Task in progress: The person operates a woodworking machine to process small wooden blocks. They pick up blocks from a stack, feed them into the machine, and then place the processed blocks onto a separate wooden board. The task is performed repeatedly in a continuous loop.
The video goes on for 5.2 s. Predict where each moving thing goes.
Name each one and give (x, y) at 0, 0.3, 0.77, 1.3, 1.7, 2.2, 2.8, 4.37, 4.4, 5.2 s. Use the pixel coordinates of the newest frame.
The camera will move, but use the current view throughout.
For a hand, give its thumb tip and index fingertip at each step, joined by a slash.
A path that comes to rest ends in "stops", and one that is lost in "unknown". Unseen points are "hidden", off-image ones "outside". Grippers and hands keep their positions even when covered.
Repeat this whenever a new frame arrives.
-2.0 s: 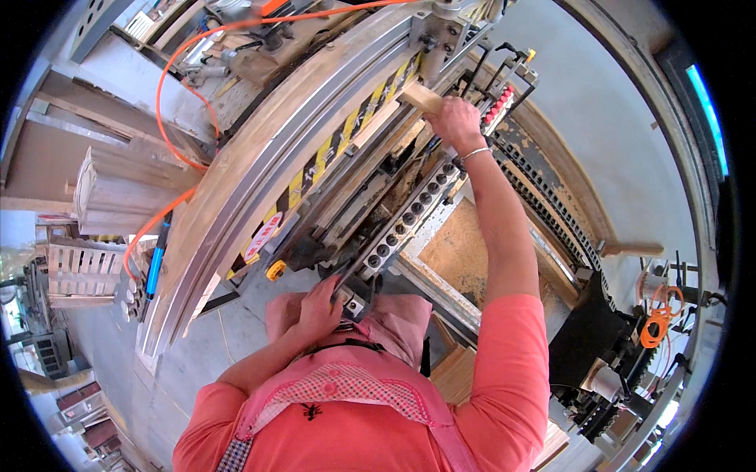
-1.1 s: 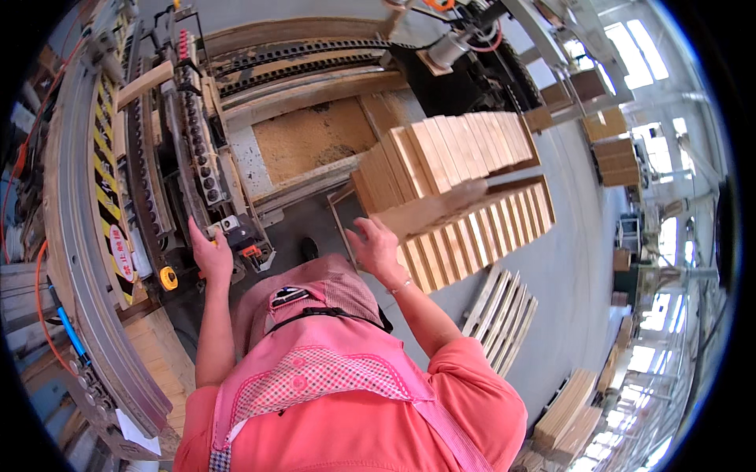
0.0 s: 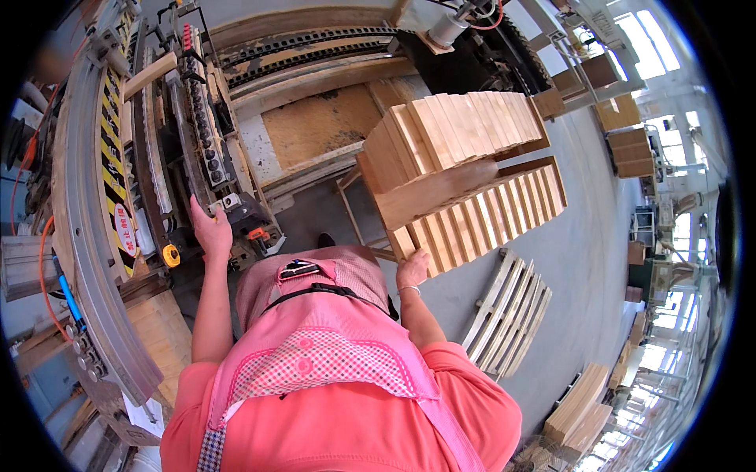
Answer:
small wooden block: (150, 73) (150, 73) (150, 73) (150, 73) (150, 78) (181, 167) (191, 188) (190, 186) (190, 186) (181, 193)
small wooden block: (405, 245) (398, 243) (264, 99) (139, 81) (147, 72) (150, 116) (143, 83) (138, 82) stops
left hand: (217, 206)/(193, 195) (217, 206)/(192, 194) (225, 211)/(200, 200) (231, 221)/(209, 211) (206, 184)/(181, 180) (198, 166)/(184, 163) (207, 190)/(192, 186) (206, 190)/(191, 186) (206, 190)/(191, 186) (196, 192)/(185, 188)
right hand: (405, 260)/(416, 254) (399, 256)/(412, 249) (290, 122)/(292, 95) (159, 86)/(158, 73) (173, 77)/(172, 66) (190, 112)/(182, 105) (162, 88)/(160, 74) (153, 90)/(160, 75) stops

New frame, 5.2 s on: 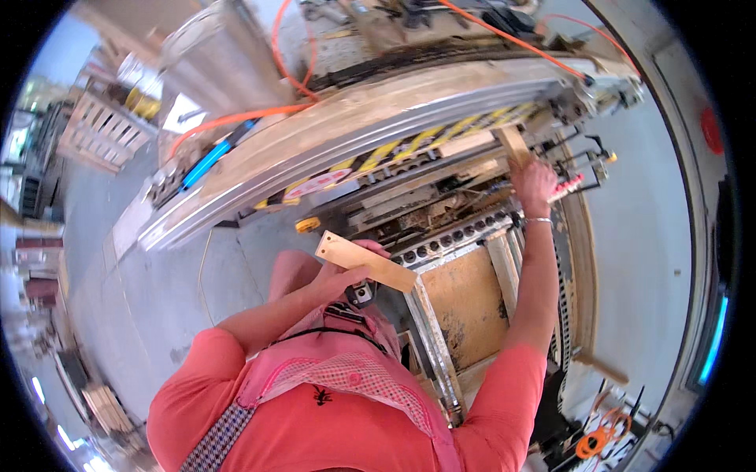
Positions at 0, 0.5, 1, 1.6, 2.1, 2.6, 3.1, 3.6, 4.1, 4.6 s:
small wooden block: (366, 262) (249, 258) (183, 203) (204, 196) (193, 191) (194, 195) (193, 197) (189, 195) hidden hidden
small wooden block: (517, 150) (517, 151) (519, 174) (519, 174) (519, 174) (519, 174) (519, 174) (519, 174) (516, 154) (509, 155)
left hand: (371, 269)/(380, 248) (237, 260)/(240, 253) (175, 201)/(179, 201) (193, 194)/(197, 196) (197, 194)/(194, 194) (188, 192)/(189, 193) (187, 193)/(187, 192) (189, 199)/(183, 194) (293, 249)/(300, 244) (359, 261)/(369, 257)
right hand: (510, 160)/(531, 164) (517, 160)/(538, 158) (502, 255)/(517, 254) (462, 326)/(473, 328) (458, 332)/(469, 336) (465, 341)/(474, 340) (462, 332)/(470, 328) (477, 306)/(489, 306) (521, 180)/(537, 170) (510, 181)/(522, 177)

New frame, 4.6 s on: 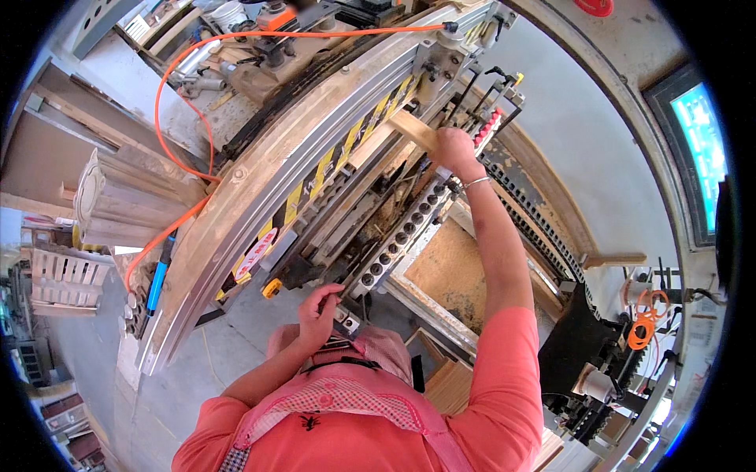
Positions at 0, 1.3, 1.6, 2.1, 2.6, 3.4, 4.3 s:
left hand: (333, 297)/(339, 288) (336, 298)/(340, 287) (337, 300)/(341, 287) (338, 302)/(341, 287) (338, 306)/(341, 290) (333, 297)/(338, 283) (346, 286)/(357, 276)
right hand: (432, 154)/(442, 144) (424, 150)/(437, 140) (423, 149)/(436, 140) (422, 150)/(433, 138) (420, 150)/(433, 138) (426, 137)/(440, 125) (378, 438)/(391, 445)

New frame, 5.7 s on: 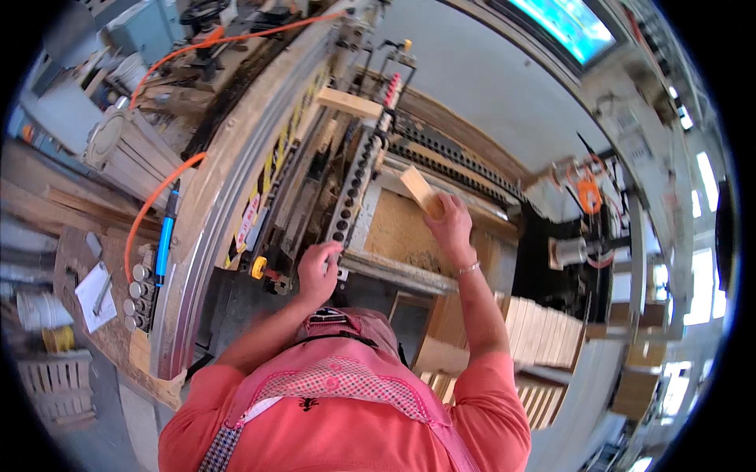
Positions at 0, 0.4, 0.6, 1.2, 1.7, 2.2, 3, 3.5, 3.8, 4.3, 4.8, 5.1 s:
small wooden block: (351, 104) (351, 104) (338, 107) (342, 204) (332, 234) (331, 233) (331, 229) (331, 226) (332, 225) stops
small wooden block: (423, 192) (343, 101) (338, 103) (342, 196) (350, 109) (339, 108) stops
left hand: (332, 256)/(338, 249) (327, 264)/(332, 255) (328, 262)/(331, 255) (347, 234)/(337, 218) (343, 244)/(329, 229) stops
right hand: (428, 216)/(438, 198) (361, 113)/(364, 104) (350, 116)/(357, 108) (373, 207)/(369, 191) (368, 130)/(374, 116) (351, 124)/(359, 110) (353, 122)/(363, 112) (352, 121)/(361, 112) (351, 121)/(360, 112) stops

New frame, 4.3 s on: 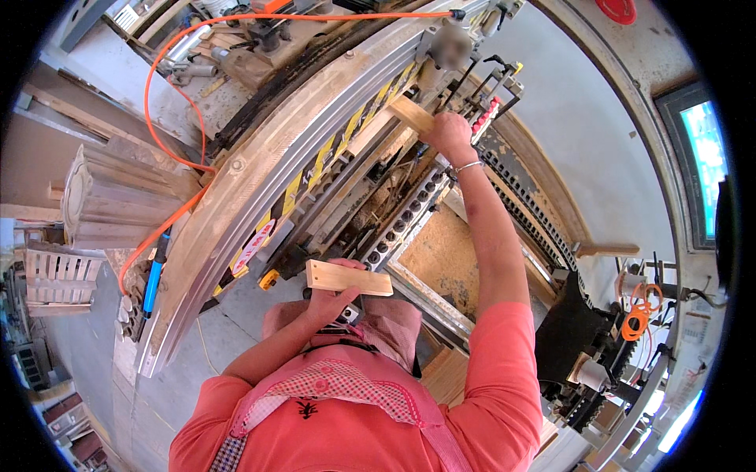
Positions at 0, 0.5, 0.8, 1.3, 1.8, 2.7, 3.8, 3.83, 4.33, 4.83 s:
small wooden block: (350, 278) (349, 278) (350, 278) (350, 278) (305, 306) (155, 340) (173, 302) (175, 300) (158, 309) hidden
small wooden block: (416, 118) (414, 116) (414, 116) (412, 116) (424, 116) (456, 133) (456, 133) (456, 133) (456, 133) (425, 117)
left hand: (358, 289)/(352, 266) (359, 289)/(352, 268) (359, 289)/(352, 267) (359, 290)/(352, 268) (330, 302)/(324, 279) (162, 335)/(157, 331) (181, 304)/(181, 299) (182, 304)/(181, 299) (212, 333)/(213, 329) (342, 290)/(346, 284)
right hand: (423, 136)/(438, 128) (425, 135)/(437, 128) (423, 135)/(437, 127) (423, 133)/(436, 127) (427, 131)/(440, 124) (444, 186)/(461, 174) (445, 315)/(453, 306) (443, 317)/(451, 308) (449, 242)/(460, 238) (429, 137)/(443, 118)

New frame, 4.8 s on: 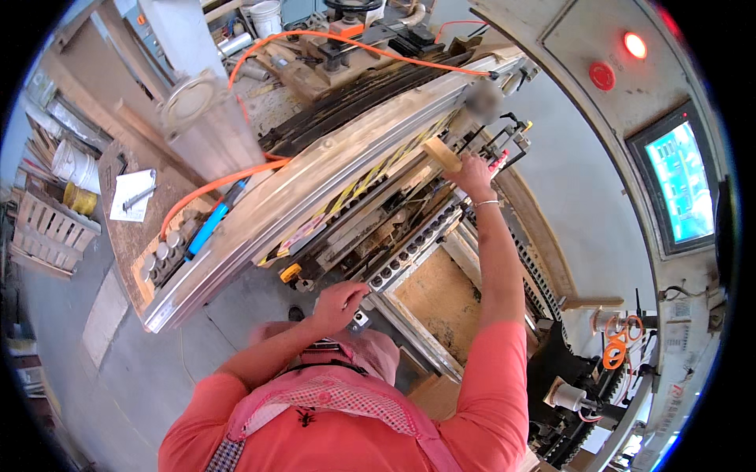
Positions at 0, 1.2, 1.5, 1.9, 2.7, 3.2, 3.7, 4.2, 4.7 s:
right hand: (447, 174)/(460, 160) (446, 169)/(458, 165) (444, 168)/(458, 164) (446, 167)/(456, 165) (446, 163)/(460, 156) (406, 366)/(416, 367) (363, 451)/(371, 455) (371, 458)/(382, 463) (374, 454)/(387, 461)

